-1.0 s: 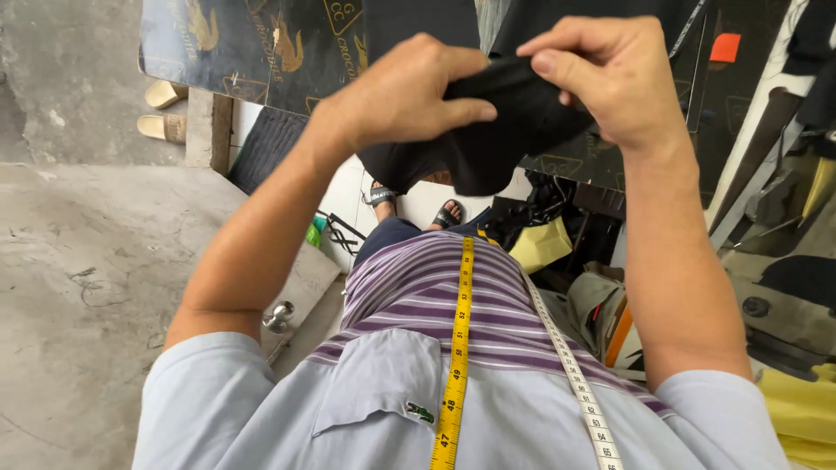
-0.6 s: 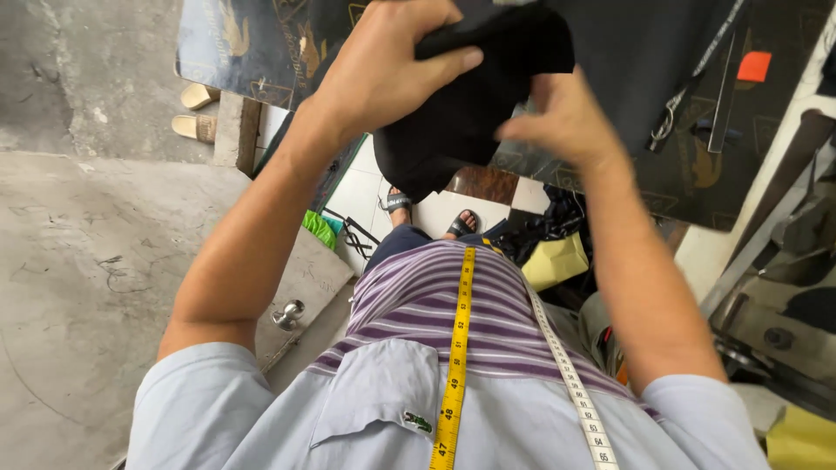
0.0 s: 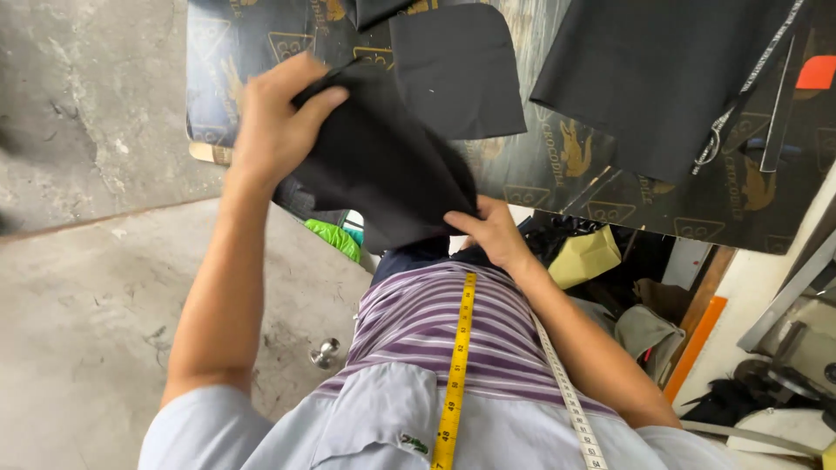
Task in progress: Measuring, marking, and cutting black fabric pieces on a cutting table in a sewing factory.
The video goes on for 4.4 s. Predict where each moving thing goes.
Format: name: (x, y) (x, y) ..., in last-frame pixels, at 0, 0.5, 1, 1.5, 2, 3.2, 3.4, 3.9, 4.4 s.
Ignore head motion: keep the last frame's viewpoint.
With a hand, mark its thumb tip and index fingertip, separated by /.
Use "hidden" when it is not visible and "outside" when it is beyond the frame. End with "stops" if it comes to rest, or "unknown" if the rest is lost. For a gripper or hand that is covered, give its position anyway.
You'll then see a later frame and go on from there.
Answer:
black fabric panel with a seam: (381, 163) (411, 122) (418, 115) (420, 108) (413, 97) (424, 119) (427, 115) (422, 119) (406, 84)
left hand: (339, 92)/(328, 96) (417, 67)/(396, 72) (414, 48)/(405, 53) (421, 52)/(411, 52) (412, 24)/(415, 15) (452, 52)/(450, 50) (451, 47)/(449, 47) (449, 40)/(445, 47) outside
right hand: (447, 215)/(447, 211) (455, 187)/(473, 204) (458, 164)/(480, 155) (464, 157)/(470, 166) (467, 149)/(474, 156) (469, 167)/(484, 162) (470, 163)/(491, 149) (469, 161)/(486, 144) (454, 155)/(469, 144)

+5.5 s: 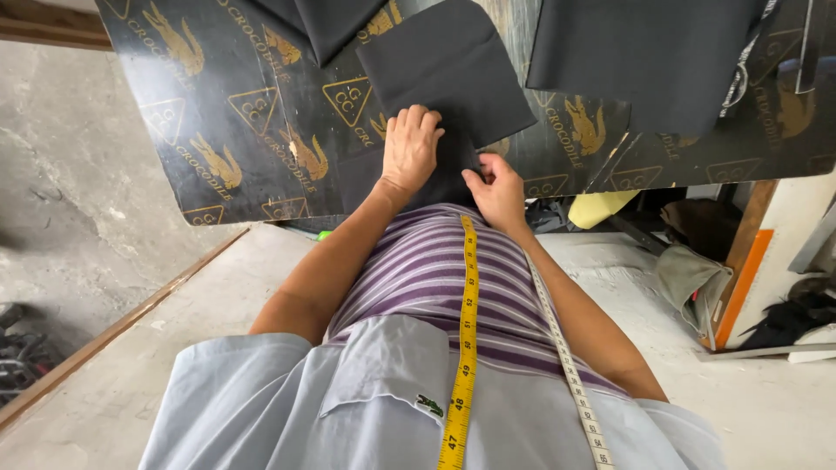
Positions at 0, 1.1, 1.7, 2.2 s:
black fabric panel with a seam: (411, 176) (407, 134) (389, 130) (377, 130)
left hand: (444, 132)/(437, 124) (395, 31)/(384, 28) (366, 25)/(362, 17) (347, 17)/(342, 10)
right hand: (464, 175)/(477, 162) (476, 169)/(490, 151) (454, 160)/(462, 148) (443, 168)/(454, 161)

